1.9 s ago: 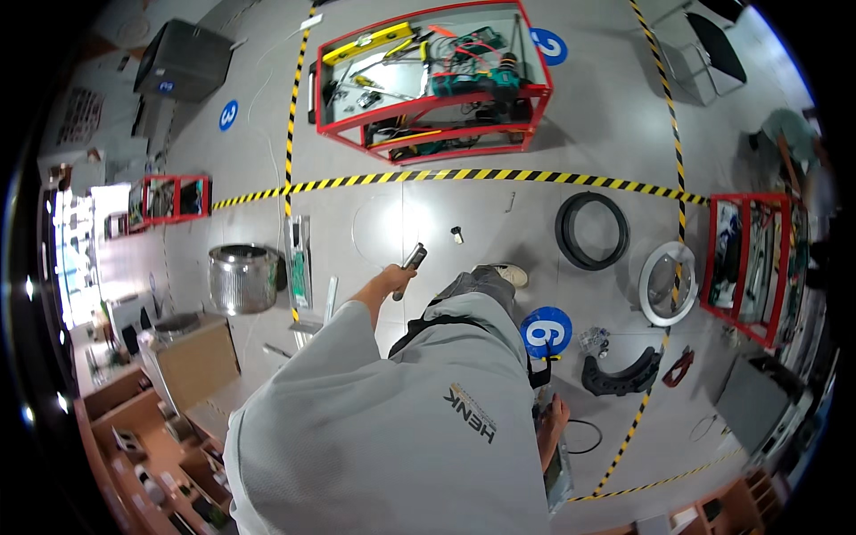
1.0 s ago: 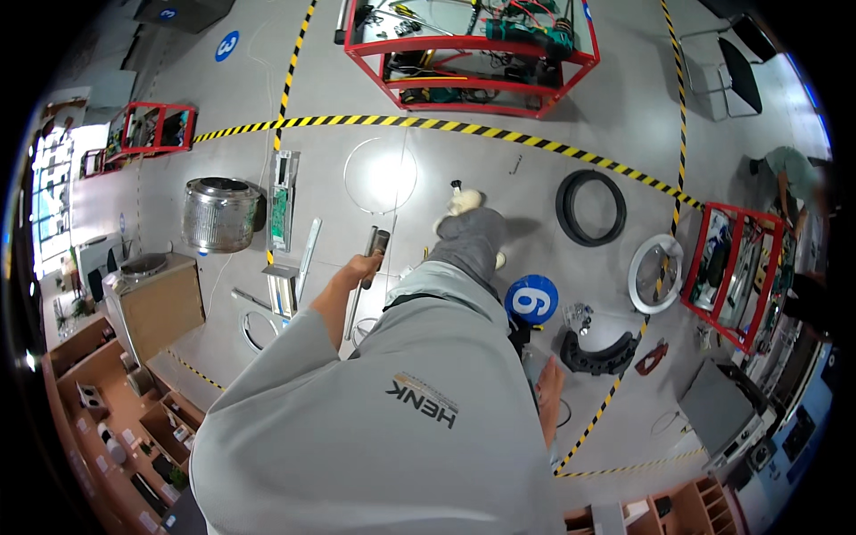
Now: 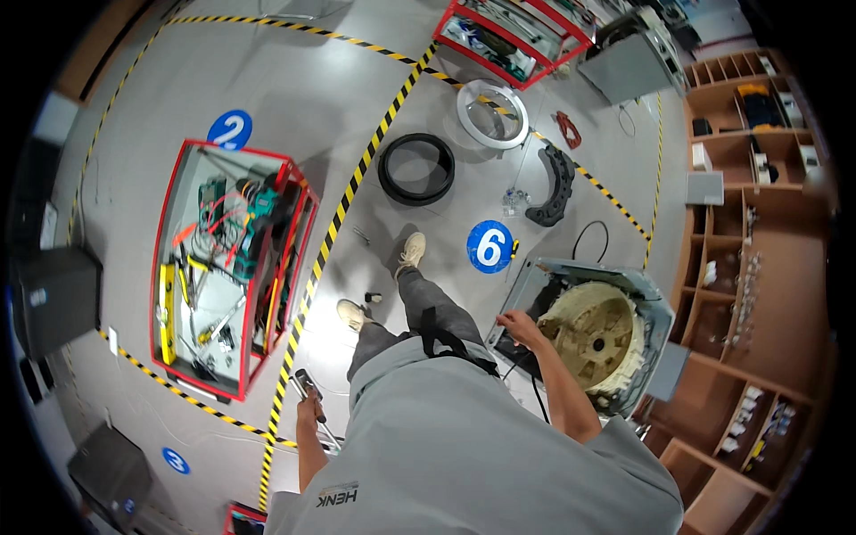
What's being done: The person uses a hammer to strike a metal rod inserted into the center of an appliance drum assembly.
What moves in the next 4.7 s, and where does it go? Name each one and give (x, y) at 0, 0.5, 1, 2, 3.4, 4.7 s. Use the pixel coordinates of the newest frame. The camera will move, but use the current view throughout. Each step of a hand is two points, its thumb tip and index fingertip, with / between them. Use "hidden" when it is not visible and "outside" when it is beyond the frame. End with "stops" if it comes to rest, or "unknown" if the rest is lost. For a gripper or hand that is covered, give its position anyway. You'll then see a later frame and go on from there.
hammer and metal rod bunch: (309, 392) (319, 288) (345, 218) (356, 184) (351, 185) (365, 137)
left hand: (313, 391)/(317, 399) (324, 290)/(324, 297) (352, 219)/(345, 228) (359, 189)/(356, 198) (358, 189)/(351, 200) (364, 141)/(358, 145)
right hand: (498, 318)/(500, 325) (513, 277)/(509, 287) (507, 293)/(501, 302) (499, 298)/(493, 306) (510, 292)/(504, 301) (466, 309)/(453, 313)

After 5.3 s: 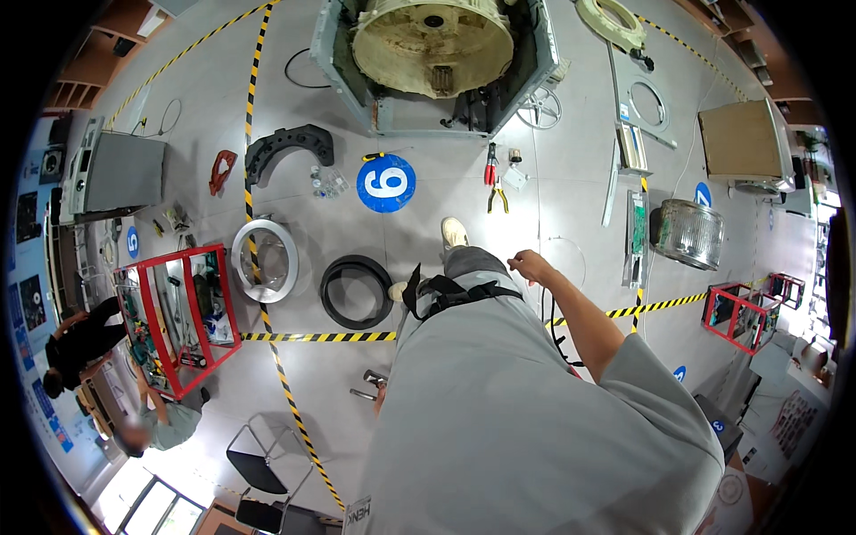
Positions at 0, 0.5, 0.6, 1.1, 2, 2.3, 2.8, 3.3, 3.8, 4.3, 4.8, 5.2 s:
hammer and metal rod bunch: (376, 387) (381, 361) (381, 357) (365, 310) (351, 264) (347, 248) (348, 214) (347, 246) (397, 362) (469, 360) (399, 341) (373, 325)
left hand: (378, 385)/(385, 387) (385, 357)/(390, 359) (383, 355)/(389, 357) (370, 311)/(373, 317) (345, 271)/(346, 278) (342, 250)/(342, 257) (350, 209)/(345, 219) (353, 250)/(354, 259) (403, 356)/(411, 359) (467, 355)/(476, 356) (403, 336)/(414, 340) (375, 323)/(384, 327)
right hand: (509, 262)/(513, 269) (551, 253)/(550, 264) (554, 257)/(552, 267) (557, 283)/(562, 289) (525, 299)/(530, 305) (517, 314)/(521, 319) (474, 349)/(468, 355) (541, 309)/(537, 316) (554, 210)/(557, 218) (542, 179)/(548, 186) (576, 215)/(581, 223) (541, 209)/(547, 217)

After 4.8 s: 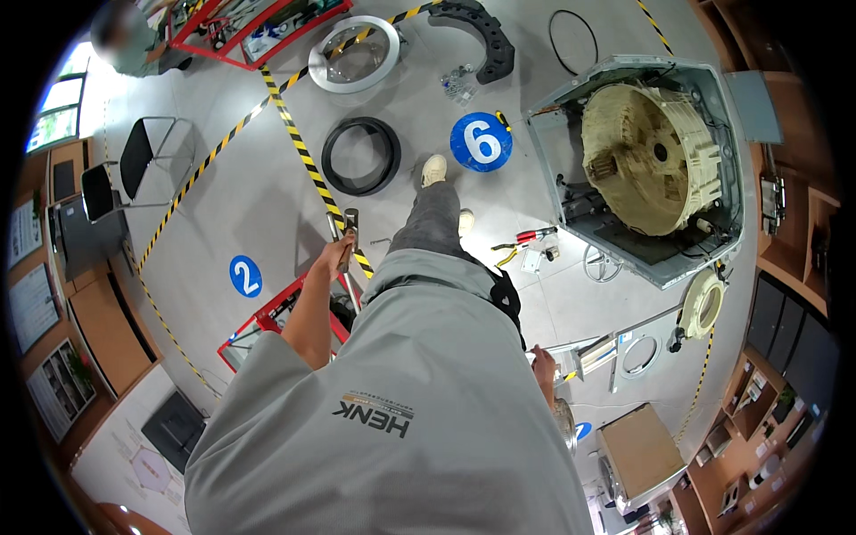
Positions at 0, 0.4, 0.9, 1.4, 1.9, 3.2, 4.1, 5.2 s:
hammer and metal rod bunch: (346, 234) (349, 201) (326, 128) (357, 40) outside outside (708, 7) (718, 21)
left hand: (353, 236)/(354, 248) (353, 202)/(352, 213) (332, 117)/(335, 124) (360, 36)/(359, 45) outside outside (709, 7)/(703, 5) (719, 23)/(715, 18)
right hand: (537, 345)/(531, 351) (531, 313)/(525, 320) (538, 194)/(539, 207) (517, 151)/(518, 158) (524, 81)/(518, 85) outside/(634, 2) (684, 25)/(678, 17) outside

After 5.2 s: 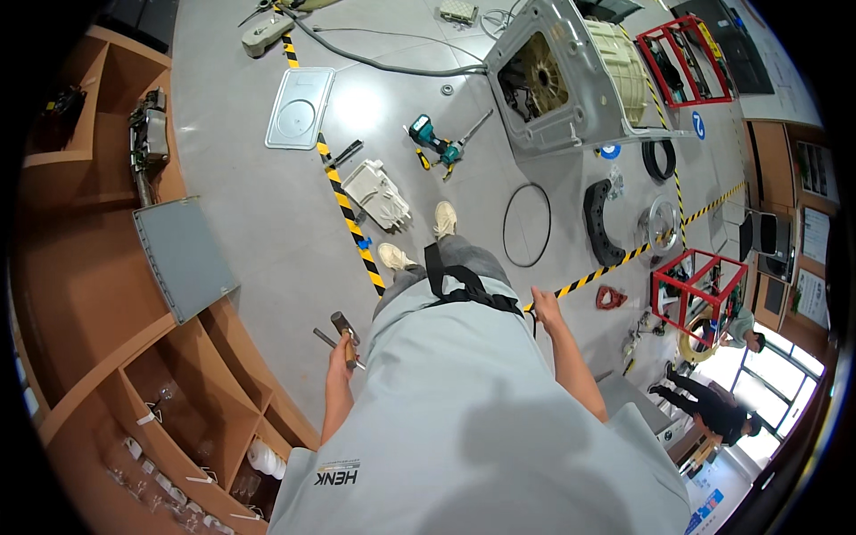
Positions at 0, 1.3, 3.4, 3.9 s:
hammer and metal rod bunch: (345, 340) (393, 270) (406, 241) (410, 231)
left hand: (346, 334)/(352, 340) (397, 264)/(399, 274) (412, 242)/(411, 246) (418, 230)/(415, 236)
right hand: (533, 286)/(533, 301) (594, 250)/(588, 258) (548, 107)/(541, 94) (520, 150)/(521, 148)

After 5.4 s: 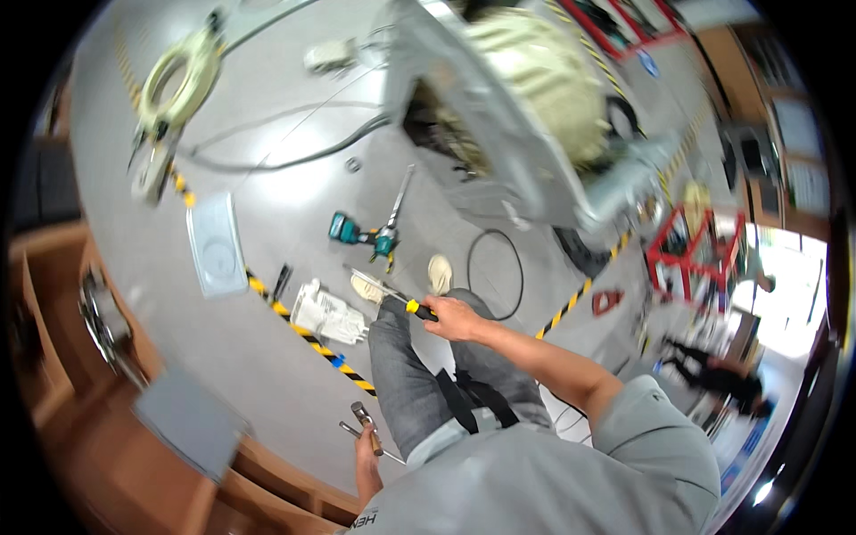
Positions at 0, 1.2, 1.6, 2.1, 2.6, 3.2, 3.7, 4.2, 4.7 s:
hammer and metal rod bunch: (365, 425) (462, 322) (509, 305) (549, 272) (566, 281) (598, 256) (650, 138) (659, 147) (676, 133)
long yellow and black screwdriver: (413, 308) (578, 429) (623, 396) (650, 387) (688, 346) (719, 262) (729, 138) (683, 49) outside
left hand: (369, 423)/(373, 428) (469, 323)/(462, 322) (511, 314)/(501, 310) (556, 274)/(541, 280) (572, 280)/(561, 286) (601, 254)/(597, 262) (659, 143)/(652, 151) (665, 145)/(660, 154) (677, 127)/(676, 131)
right hand: (428, 321)/(427, 304) (586, 442)/(577, 441) (631, 412)/(621, 413) (653, 393)/(645, 398) (690, 350)/(684, 355) (720, 267)/(717, 270) (733, 139)/(731, 142) (693, 49)/(692, 51) outside

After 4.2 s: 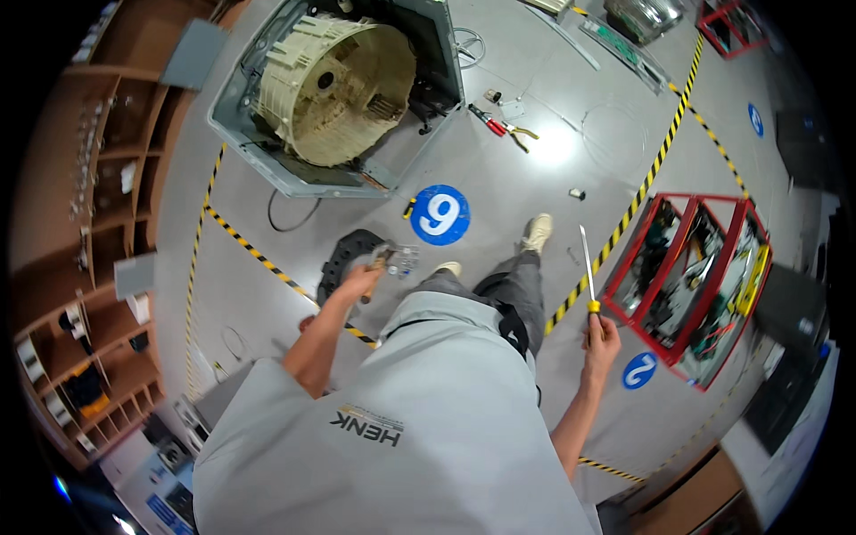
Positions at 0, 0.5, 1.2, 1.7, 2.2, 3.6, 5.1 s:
hammer and metal rod bunch: (379, 266) (440, 321) (515, 285) (555, 267) (575, 266) (547, 299) (508, 14)
long yellow and black screwdriver: (594, 306) (592, 132) (428, 60) (400, 65) (402, 70) (594, 57) outside
left hand: (381, 272)/(376, 275) (445, 318)/(450, 327) (516, 276)/(527, 284) (556, 255)/(568, 258) (574, 255)/(584, 254) (549, 295)/(557, 297) (514, 5)/(527, 19)
right hand: (594, 314)/(592, 316) (606, 143)/(606, 139) (442, 52)/(440, 46) (406, 58)/(401, 53) (407, 57)/(401, 54) (603, 45)/(605, 61) outside

